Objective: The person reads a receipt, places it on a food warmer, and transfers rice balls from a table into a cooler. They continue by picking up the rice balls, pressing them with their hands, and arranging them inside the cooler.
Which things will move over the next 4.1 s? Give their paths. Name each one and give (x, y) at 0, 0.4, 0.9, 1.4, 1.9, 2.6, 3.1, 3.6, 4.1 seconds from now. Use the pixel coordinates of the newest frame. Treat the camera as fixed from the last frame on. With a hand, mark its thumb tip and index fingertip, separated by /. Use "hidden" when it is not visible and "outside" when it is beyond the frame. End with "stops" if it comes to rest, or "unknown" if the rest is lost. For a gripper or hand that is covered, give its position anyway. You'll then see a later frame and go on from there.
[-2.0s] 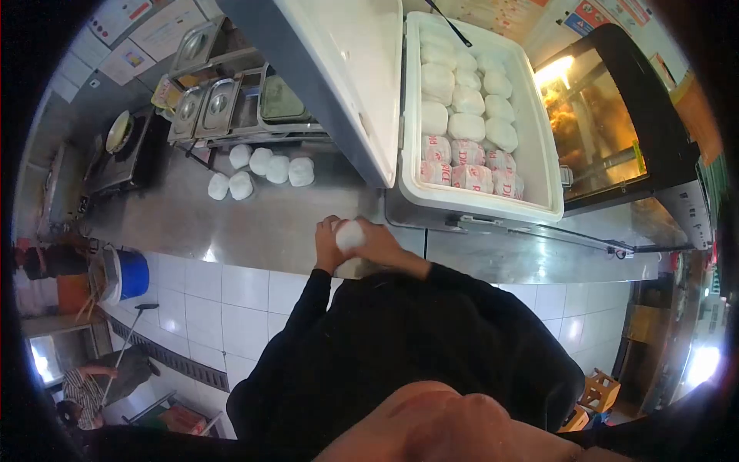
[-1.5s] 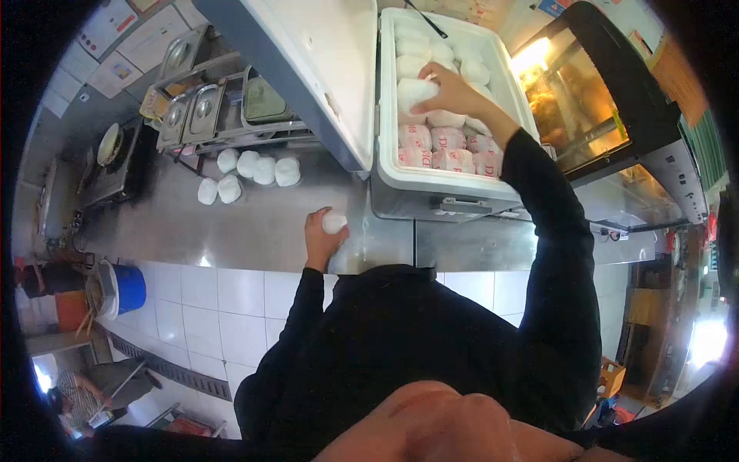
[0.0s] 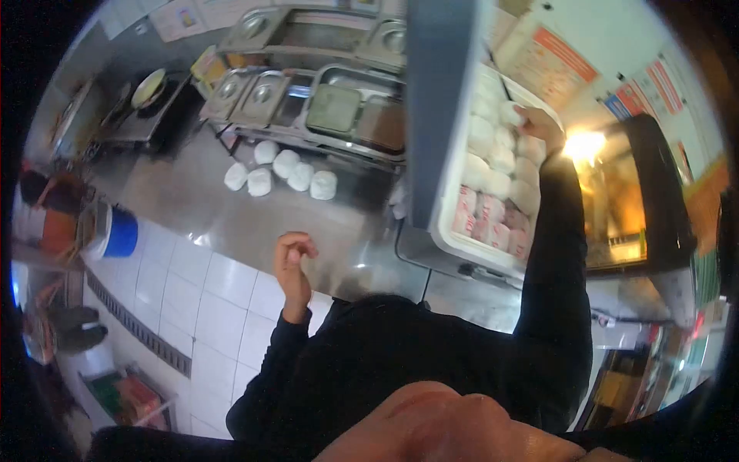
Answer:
white wrapped rice ball: (323, 185) (323, 185) (335, 198) (358, 251) (539, 216) (509, 133) (550, 166) hidden hidden
white wrapped rice ball: (300, 176) (300, 176) (309, 190) (310, 265) (384, 302) (374, 296) (494, 250) (511, 151) hidden
left hand: (292, 253)/(309, 242) (270, 209)/(265, 202) (342, 207)/(321, 181) (311, 262)/(336, 232) (422, 300)/(430, 276) (358, 324)/(413, 274) (501, 320)/(463, 213) (287, 223)/(276, 205) (284, 168)/(261, 164)
right hand: (517, 117)/(514, 105) (522, 118)/(525, 108) (529, 143)/(531, 125) (418, 304)/(413, 265) (516, 212)/(524, 187) (508, 135)/(511, 123) (515, 276)/(519, 227) (512, 146)/(507, 131) (510, 146)/(513, 142)

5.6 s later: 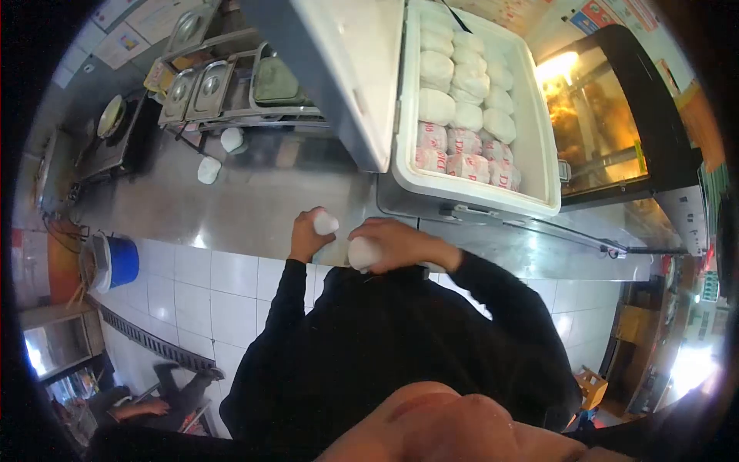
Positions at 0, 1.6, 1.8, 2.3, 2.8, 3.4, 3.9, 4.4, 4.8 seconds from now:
white wrapped rice ball: (208, 170) (211, 160) (213, 166) (222, 134) (256, 168) (520, 118) hidden hidden hidden
white wrapped rice ball: (232, 140) (232, 140) (232, 140) (234, 138) (259, 152) (580, 119) (505, 70) (524, 102) (515, 104)
left hand: (330, 231)/(326, 207) (213, 157)/(196, 154) (225, 171)/(202, 158) (225, 125)/(205, 130) (256, 152)/(260, 147) (586, 145)/(579, 98) (500, 68)/(523, 52) (528, 111)/(548, 90) (489, 30)/(484, 3)
right hand: (377, 262)/(356, 235) (502, 48)/(504, 42) (502, 59)/(506, 52) (543, 77)/(546, 62) (514, 264)/(504, 239) (522, 325)/(518, 312) (529, 337)/(526, 328) (526, 312)/(524, 303) (539, 339)/(537, 329)

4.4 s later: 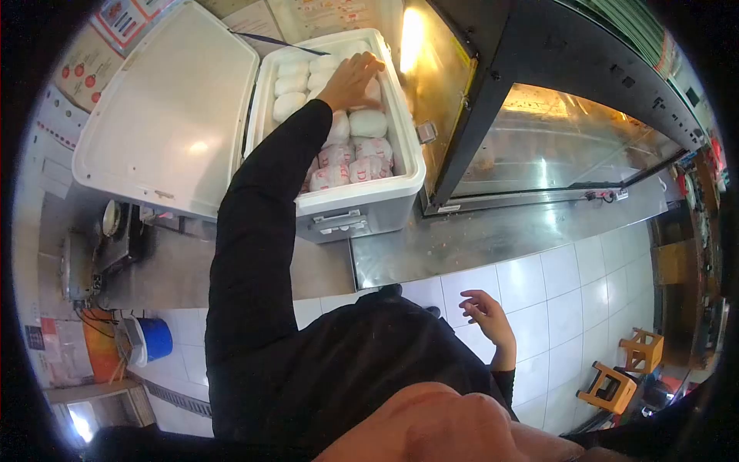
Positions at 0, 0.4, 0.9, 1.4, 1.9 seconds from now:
gray and white cooler lid: (167, 115) (167, 115) (195, 102) (373, 145) (703, 297)
left hand: (379, 95)/(383, 63) (277, 60)/(254, 48) (130, 157)/(130, 171) (377, 180)/(359, 144) (700, 268)/(692, 252)
right hand: (466, 303)/(464, 293) (501, 330)/(498, 318) (560, 354)/(556, 345) (571, 338)/(566, 328) (618, 286)/(616, 282)

